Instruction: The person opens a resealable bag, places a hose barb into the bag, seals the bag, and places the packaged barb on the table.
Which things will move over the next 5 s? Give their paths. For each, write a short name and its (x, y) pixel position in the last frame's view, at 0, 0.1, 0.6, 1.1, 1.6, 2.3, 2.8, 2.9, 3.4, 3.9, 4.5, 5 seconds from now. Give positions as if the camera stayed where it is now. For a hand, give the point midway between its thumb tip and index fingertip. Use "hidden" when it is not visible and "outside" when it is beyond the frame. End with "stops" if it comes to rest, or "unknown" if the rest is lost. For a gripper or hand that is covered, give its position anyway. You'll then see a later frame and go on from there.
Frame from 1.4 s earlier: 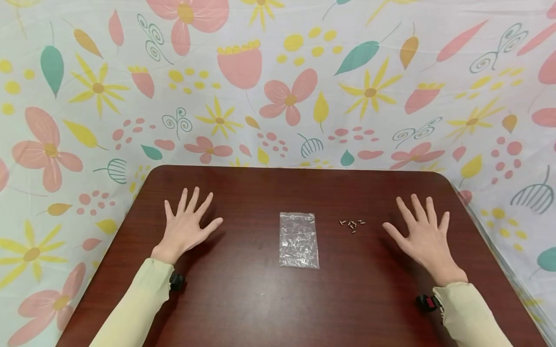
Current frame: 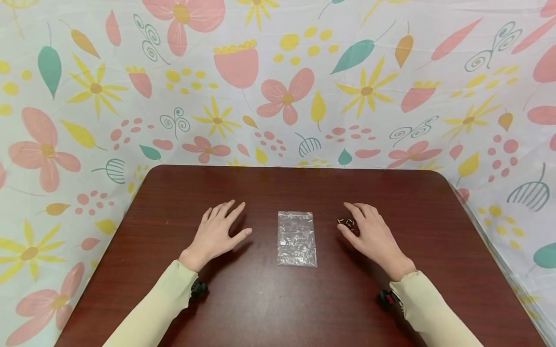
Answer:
left hand: (256, 218) (260, 219) (274, 221) (288, 230) (301, 239) (308, 253) (299, 254) (297, 253) (291, 251) (287, 240) (286, 238) (303, 239)
right hand: (351, 215) (347, 214) (328, 215) (315, 215) (307, 215) (303, 221) (309, 223) (310, 225) (316, 231) (317, 239) (322, 239) (325, 238)

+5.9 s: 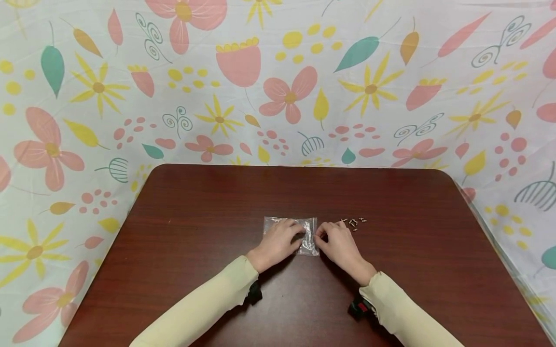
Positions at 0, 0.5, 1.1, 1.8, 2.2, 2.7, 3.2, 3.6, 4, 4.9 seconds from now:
right hand: (326, 238) (322, 231) (321, 231) (318, 232) (318, 232) (319, 232) (319, 231) (318, 231) stops

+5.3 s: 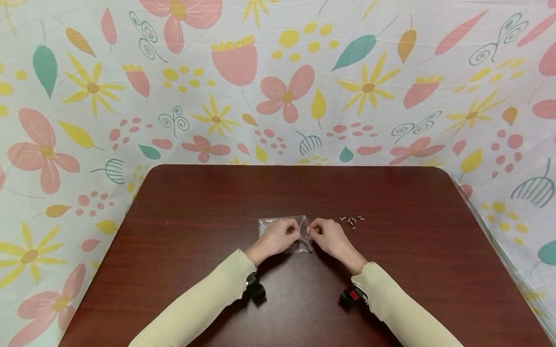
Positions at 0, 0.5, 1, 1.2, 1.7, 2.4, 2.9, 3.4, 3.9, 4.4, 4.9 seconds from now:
left hand: (308, 235) (308, 233) (311, 229) stops
right hand: (317, 231) (318, 231) (316, 234) (316, 233) (316, 236) (316, 231) (317, 233) (316, 238) (318, 238) (320, 236) (331, 228)

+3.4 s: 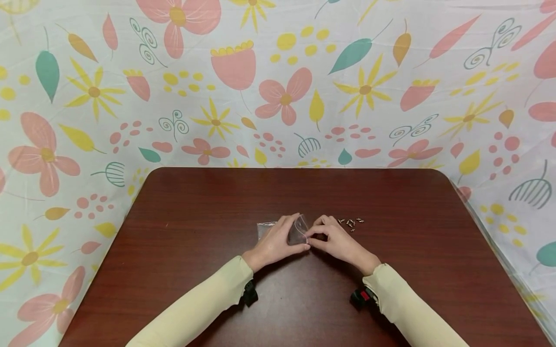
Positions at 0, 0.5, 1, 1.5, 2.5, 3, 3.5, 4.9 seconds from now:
right hand: (315, 240) (317, 240) (319, 238) (330, 230) (361, 222) (370, 220) (372, 221) (372, 225)

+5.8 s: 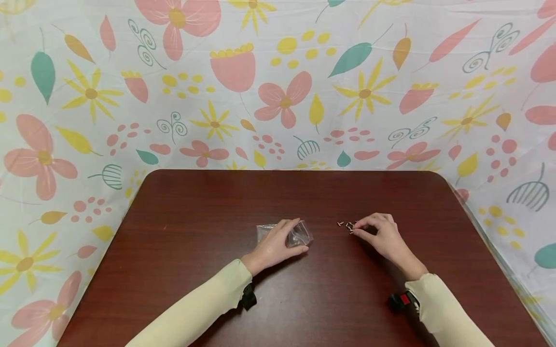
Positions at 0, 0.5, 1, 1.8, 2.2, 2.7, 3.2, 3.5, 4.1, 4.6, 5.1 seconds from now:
small metal hose barb: (352, 231) (336, 231) (321, 231) (306, 234) (304, 234) hidden hidden hidden hidden hidden hidden
right hand: (363, 231) (346, 233) (332, 232) (317, 235) (315, 235) (315, 235) (325, 232) (334, 232) (351, 226) (360, 223) (367, 222)

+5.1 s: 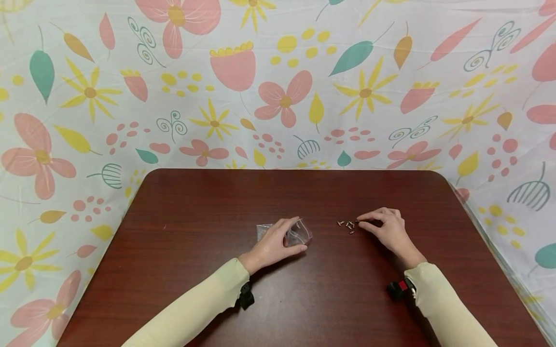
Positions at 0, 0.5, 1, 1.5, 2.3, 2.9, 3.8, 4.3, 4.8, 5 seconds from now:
small metal hose barb: (357, 221) (357, 221) (357, 221) (356, 220) (354, 222) (344, 228) (322, 233) (314, 235) (309, 237) (309, 237)
right hand: (367, 222) (368, 222) (367, 221) (367, 219) (366, 221) (355, 228) (333, 234) (324, 235) (319, 237) (320, 237)

